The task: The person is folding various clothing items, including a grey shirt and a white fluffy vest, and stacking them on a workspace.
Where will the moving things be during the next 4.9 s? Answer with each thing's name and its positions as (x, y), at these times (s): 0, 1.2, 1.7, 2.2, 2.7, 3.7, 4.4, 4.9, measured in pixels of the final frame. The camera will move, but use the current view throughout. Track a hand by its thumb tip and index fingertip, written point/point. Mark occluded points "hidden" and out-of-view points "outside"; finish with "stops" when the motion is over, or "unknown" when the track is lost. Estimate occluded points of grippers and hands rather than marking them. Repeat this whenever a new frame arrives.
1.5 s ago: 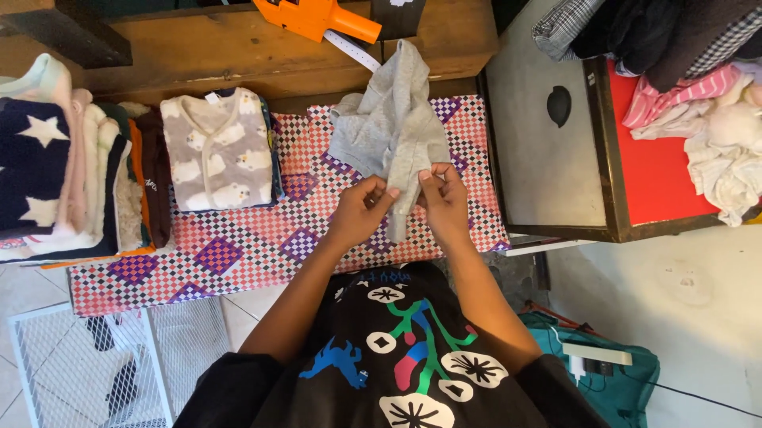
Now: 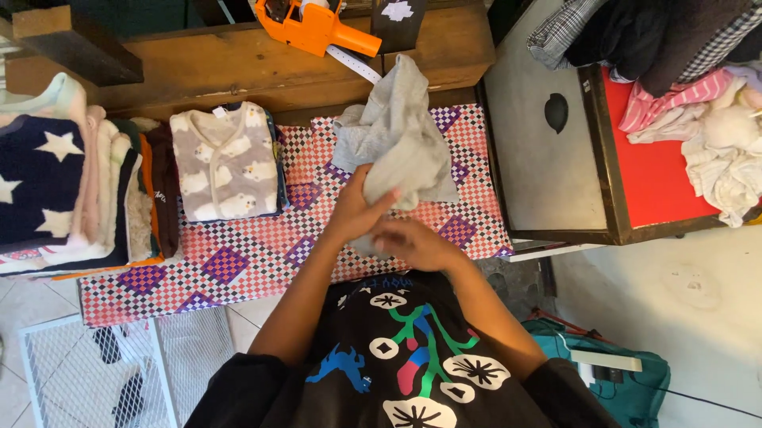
grey long-sleeved shirt: (399, 149) (374, 177) (374, 195) (394, 132) (399, 184) (393, 188) (405, 203) (412, 199)
left hand: (398, 197)/(383, 169) (394, 236)/(390, 228) (331, 215)/(338, 192) (321, 151)/(328, 128) (338, 228)/(317, 215) (348, 229)/(328, 208) (335, 252)/(335, 274) (352, 212)/(346, 207)
right hand: (379, 242)/(370, 238) (408, 221)/(395, 195) (429, 226)/(430, 210) (463, 129)/(479, 123) (461, 228)/(458, 205) (394, 237)/(403, 199) (375, 246)/(377, 210) (378, 261)/(386, 212)

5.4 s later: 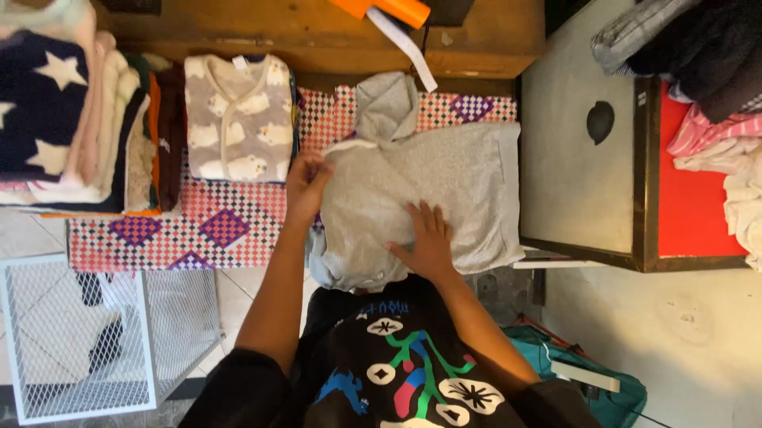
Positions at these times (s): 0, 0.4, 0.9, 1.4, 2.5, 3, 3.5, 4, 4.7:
grey long-sleeved shirt: (417, 196) (420, 199) (424, 200) (413, 180) (408, 179) (405, 181) (406, 169) stops
left hand: (332, 164)/(321, 162) (351, 159)/(337, 178) (380, 168)/(378, 167) (336, 111)/(328, 94) (369, 209)/(360, 178) (330, 276)/(337, 243) (330, 195)/(328, 178) (336, 251)/(326, 248) (353, 177)/(356, 170)
right hand: (385, 248)/(408, 205) (420, 230)/(451, 188) (462, 183)/(473, 150) (460, 151)/(489, 127) (432, 213)/(448, 184) (445, 273)/(454, 244) (477, 201)/(479, 192) (443, 230)/(452, 213) (395, 252)/(391, 218)

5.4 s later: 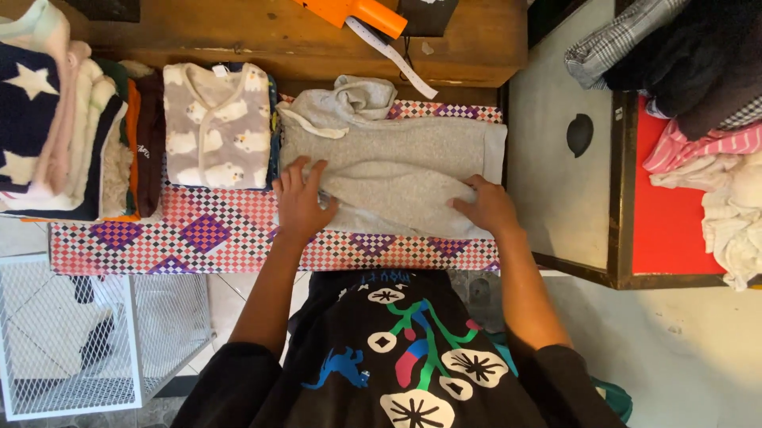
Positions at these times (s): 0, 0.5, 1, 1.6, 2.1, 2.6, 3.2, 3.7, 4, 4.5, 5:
grey long-sleeved shirt: (393, 172) (394, 173) (391, 177) (390, 186) (392, 185) (399, 187) (400, 194) (388, 204) (390, 206) (390, 202) (387, 209)
left hand: (329, 199)/(323, 165) (304, 204)/(302, 186) (313, 206)/(308, 195) (290, 210)/(282, 209) (367, 224)/(362, 191) (325, 141)/(308, 125) (309, 163)/(300, 149) (318, 175)/(307, 163) (340, 140)/(328, 140) (379, 253)/(407, 232) (342, 215)/(333, 186)
right hand: (451, 203)/(462, 186) (454, 208)/(467, 184) (467, 206)/(480, 183) (484, 208)/(498, 207) (422, 225)/(437, 195) (469, 176)/(477, 152) (490, 179)/(493, 175) (461, 193)/(469, 176) (436, 203)/(452, 179) (431, 178)/(422, 171) (387, 183)/(389, 174)

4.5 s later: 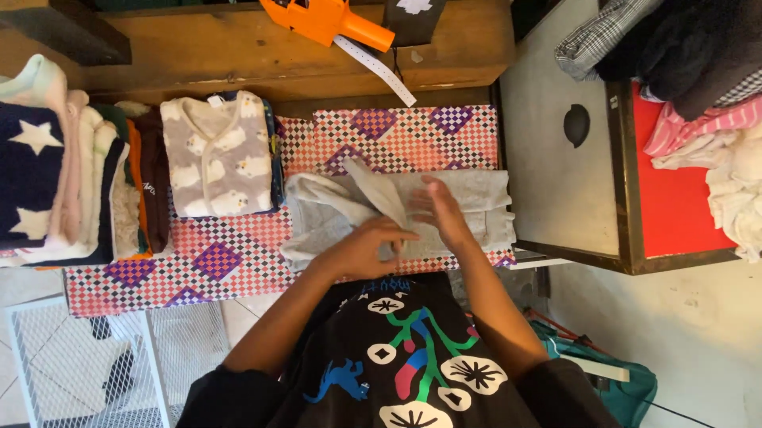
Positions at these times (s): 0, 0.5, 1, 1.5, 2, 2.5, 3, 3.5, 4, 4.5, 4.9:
grey long-sleeved shirt: (399, 212) (396, 218) (399, 216) (403, 215) (402, 216) (406, 213) (402, 214) (400, 214) (397, 216) (368, 211) (341, 216)
left hand: (395, 264)/(420, 240) (353, 229)/(340, 201) (330, 220)/(331, 207) (328, 196)/(328, 192) (328, 193)/(328, 190) (357, 192)/(357, 187) (372, 204)/(366, 190) (361, 209)/(334, 175) (484, 213)/(469, 197) (396, 208)/(378, 198) (301, 211)/(295, 205)
right hand: (436, 183)/(425, 176) (393, 192)/(394, 183) (491, 201)/(484, 192) (489, 216)/(501, 206) (486, 212)/(494, 214) (520, 188)/(513, 192) (497, 191)/(512, 183) (451, 209)/(460, 182) (475, 211)/(502, 199) (414, 235)/(406, 191) (364, 229)/(355, 208)

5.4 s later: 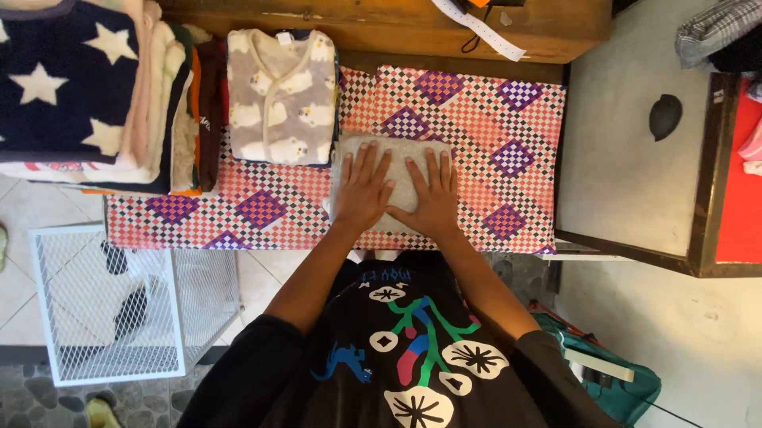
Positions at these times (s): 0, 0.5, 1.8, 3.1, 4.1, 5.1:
grey long-sleeved shirt: (392, 184) (395, 184) (435, 164) (436, 166) (432, 156) (423, 158)
left hand: (391, 181)/(390, 152) (382, 200)/(375, 172) (397, 120)/(399, 120) (429, 157)/(428, 129) (423, 144)/(413, 111) (358, 197)/(366, 186)
right hand: (384, 207)/(408, 159) (417, 191)/(462, 158) (481, 135)/(476, 137) (437, 158)/(451, 131) (432, 146)/(449, 115) (383, 169)/(386, 167)

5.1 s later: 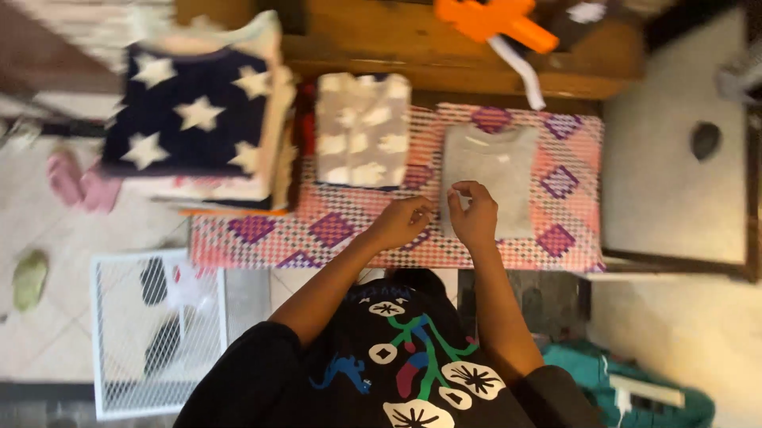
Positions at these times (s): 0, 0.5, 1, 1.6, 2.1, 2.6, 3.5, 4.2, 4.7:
grey long-sleeved shirt: (489, 181) (487, 175) (399, 112) (162, 102) (174, 93) (173, 99) (172, 110) (145, 96) (182, 109)
left hand: (428, 217)/(434, 208) (465, 189)/(432, 159) (382, 123)/(358, 67) (150, 109)/(137, 68) (170, 104)/(178, 87) (208, 128)/(209, 120) (178, 120)/(171, 77) (183, 124)/(172, 96) (349, 237)/(355, 222)
right hand: (451, 192)/(454, 190) (503, 179)/(536, 169) (431, 120)/(448, 103) (191, 112)/(246, 79) (223, 116)/(206, 86) (196, 105)/(205, 65) (199, 119)/(208, 75) (221, 156)/(217, 132) (353, 235)/(352, 219)

